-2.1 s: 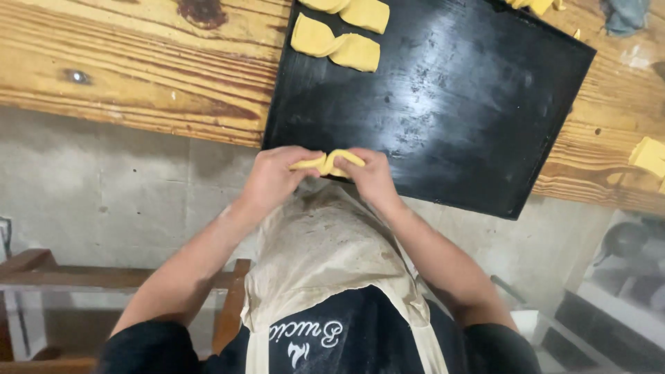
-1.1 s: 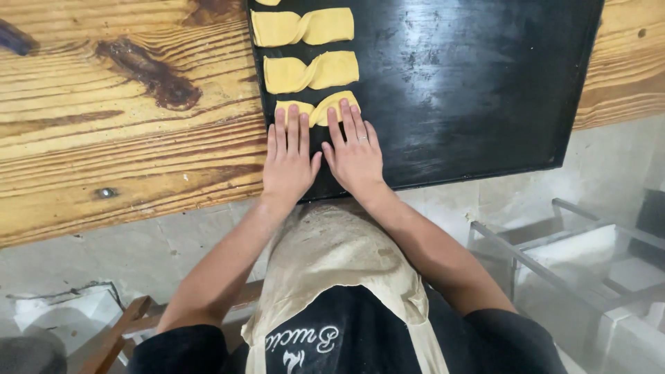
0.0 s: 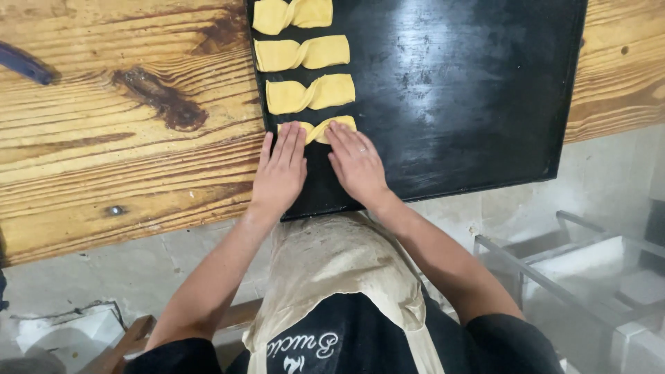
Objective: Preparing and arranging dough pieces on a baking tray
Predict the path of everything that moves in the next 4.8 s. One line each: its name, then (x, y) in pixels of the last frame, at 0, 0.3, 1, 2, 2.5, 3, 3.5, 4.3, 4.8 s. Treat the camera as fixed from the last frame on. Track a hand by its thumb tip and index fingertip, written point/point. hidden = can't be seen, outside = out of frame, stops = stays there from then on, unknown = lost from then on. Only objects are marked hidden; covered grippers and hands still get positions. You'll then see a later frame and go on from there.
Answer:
wide twisted yellow dough piece: (310, 93) (313, 96) (296, 222) outside outside outside outside (286, 361) (322, 236)
left hand: (304, 156)/(303, 129) (294, 111)/(287, 90) (299, 263)/(301, 230) outside outside outside outside outside/(272, 370) (301, 245)/(307, 227)
right hand: (329, 153)/(326, 130) (349, 105)/(356, 86) (298, 216)/(289, 185) (246, 316)/(247, 304) (224, 309)/(225, 297) (247, 293)/(248, 283) (234, 336)/(234, 326) (288, 372)/(293, 357) (325, 245)/(328, 228)

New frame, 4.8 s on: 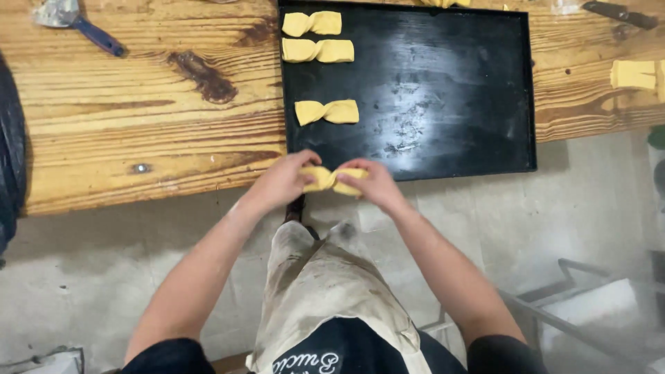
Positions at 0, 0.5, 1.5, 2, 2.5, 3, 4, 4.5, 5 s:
twisted yellow dough piece: (326, 111) (326, 111) (327, 116) (331, 143) (327, 152) (320, 121) stops
wide twisted yellow dough piece: (332, 180) (323, 87) stops
narrow yellow dough strip: (634, 80) (634, 80) (634, 80) (634, 80) (634, 80) (634, 80) (634, 80) (634, 80) (662, 77)
left hand: (313, 180)/(320, 161) (305, 87)/(309, 80) (316, 118)/(302, 103) (322, 150)/(327, 136) (323, 159)/(320, 140) (300, 126)/(305, 113) (307, 100)/(314, 91) unknown
right hand: (336, 179)/(339, 169) (326, 76)/(335, 75) (342, 120)/(351, 108) (350, 128)/(349, 122) (330, 142)/(334, 135) (334, 107)/(334, 106) (412, 118)/(407, 109) (629, 99)/(632, 100) (658, 74)/outside

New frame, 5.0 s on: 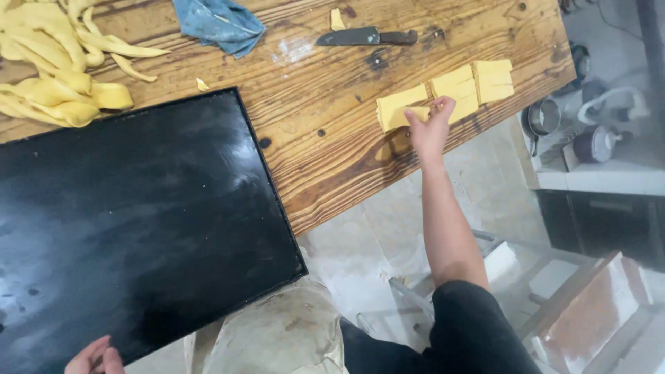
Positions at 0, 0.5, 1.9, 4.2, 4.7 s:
narrow yellow dough strip: (412, 116) (238, 260) outside outside outside
narrow yellow dough strip: (401, 98) (401, 98) hidden (398, 108) (366, 120)
left hand: (122, 344)/(109, 329) (204, 268)/(220, 248) outside outside/(45, 373) outside
right hand: (408, 113)/(432, 105) (249, 278)/(254, 238) outside (393, 107)/(416, 105) (358, 155)/(383, 155)

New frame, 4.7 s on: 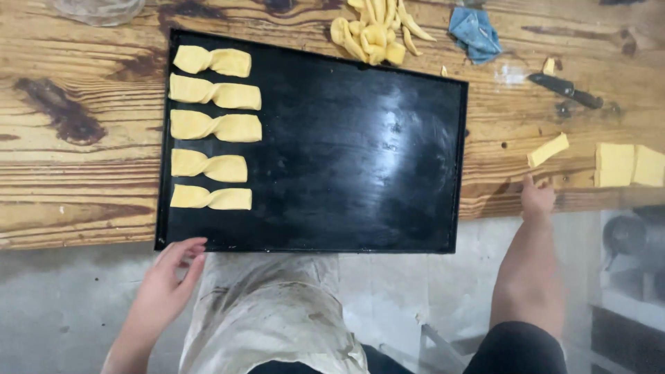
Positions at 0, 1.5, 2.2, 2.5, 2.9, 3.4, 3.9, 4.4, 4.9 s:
narrow yellow dough strip: (548, 151) (280, 235) (220, 233) (220, 230) (207, 231) stops
left hand: (200, 260)/(205, 244) (233, 285)/(235, 267) (185, 242)/(187, 232) (186, 233)/(185, 225) (192, 265)/(184, 236) (166, 210)/(162, 193) (180, 203)/(170, 192) (191, 229)/(187, 201) (184, 171)/(173, 153)
right hand: (528, 176)/(544, 186) (273, 260)/(263, 254) (214, 243)/(220, 230) (214, 235)/(220, 227) (204, 263)/(208, 238) (232, 206)/(236, 195) (225, 205)/(239, 195) (201, 226)/(206, 200) (225, 174)/(237, 165)

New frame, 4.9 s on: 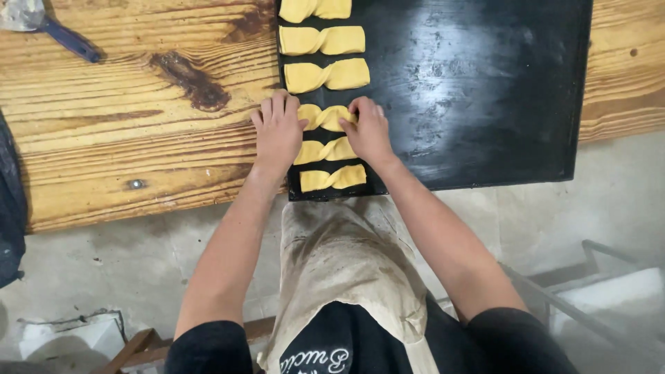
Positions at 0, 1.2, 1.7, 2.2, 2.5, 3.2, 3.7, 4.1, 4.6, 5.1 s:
left hand: (305, 125)/(295, 108) (315, 85)/(316, 75) (307, 41)/(300, 12) (375, 125)/(382, 104) (487, 219)/(486, 212) (608, 146)/(610, 139) outside outside outside outside
right hand: (341, 123)/(352, 113) (351, 82)/(335, 63) (353, 65)/(346, 51) (479, 245)/(499, 230) (527, 250)/(545, 238) outside outside outside outside outside

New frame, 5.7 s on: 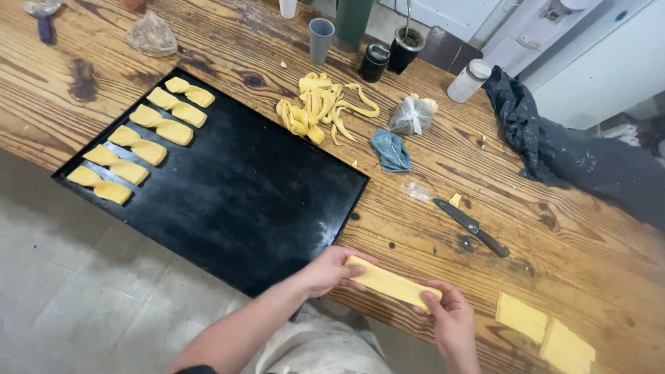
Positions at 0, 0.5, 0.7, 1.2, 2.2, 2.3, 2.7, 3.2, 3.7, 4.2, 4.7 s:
broad yellow dough piece: (393, 284) (310, 342) (257, 345) (134, 186) (193, 142) (203, 137) (233, 118) (232, 111) (229, 115) (235, 119) hidden
left hand: (367, 272)/(377, 265) (299, 337)/(297, 326) (258, 335)/(265, 320) (140, 189)/(138, 173) (184, 146)/(188, 132) (195, 140)/(200, 127) (223, 117)/(222, 99) (212, 126)/(230, 112) (200, 121)/(216, 117) unknown
right hand: (424, 293)/(422, 283) (335, 345)/(326, 335) (283, 349)/(267, 338) (106, 218)/(136, 184) (198, 144)/(203, 136) (208, 140)/(213, 133) (235, 127)/(246, 115) (219, 126)/(231, 112) (215, 133)/(224, 125) (389, 305)/(403, 306) (532, 329)/(530, 344)

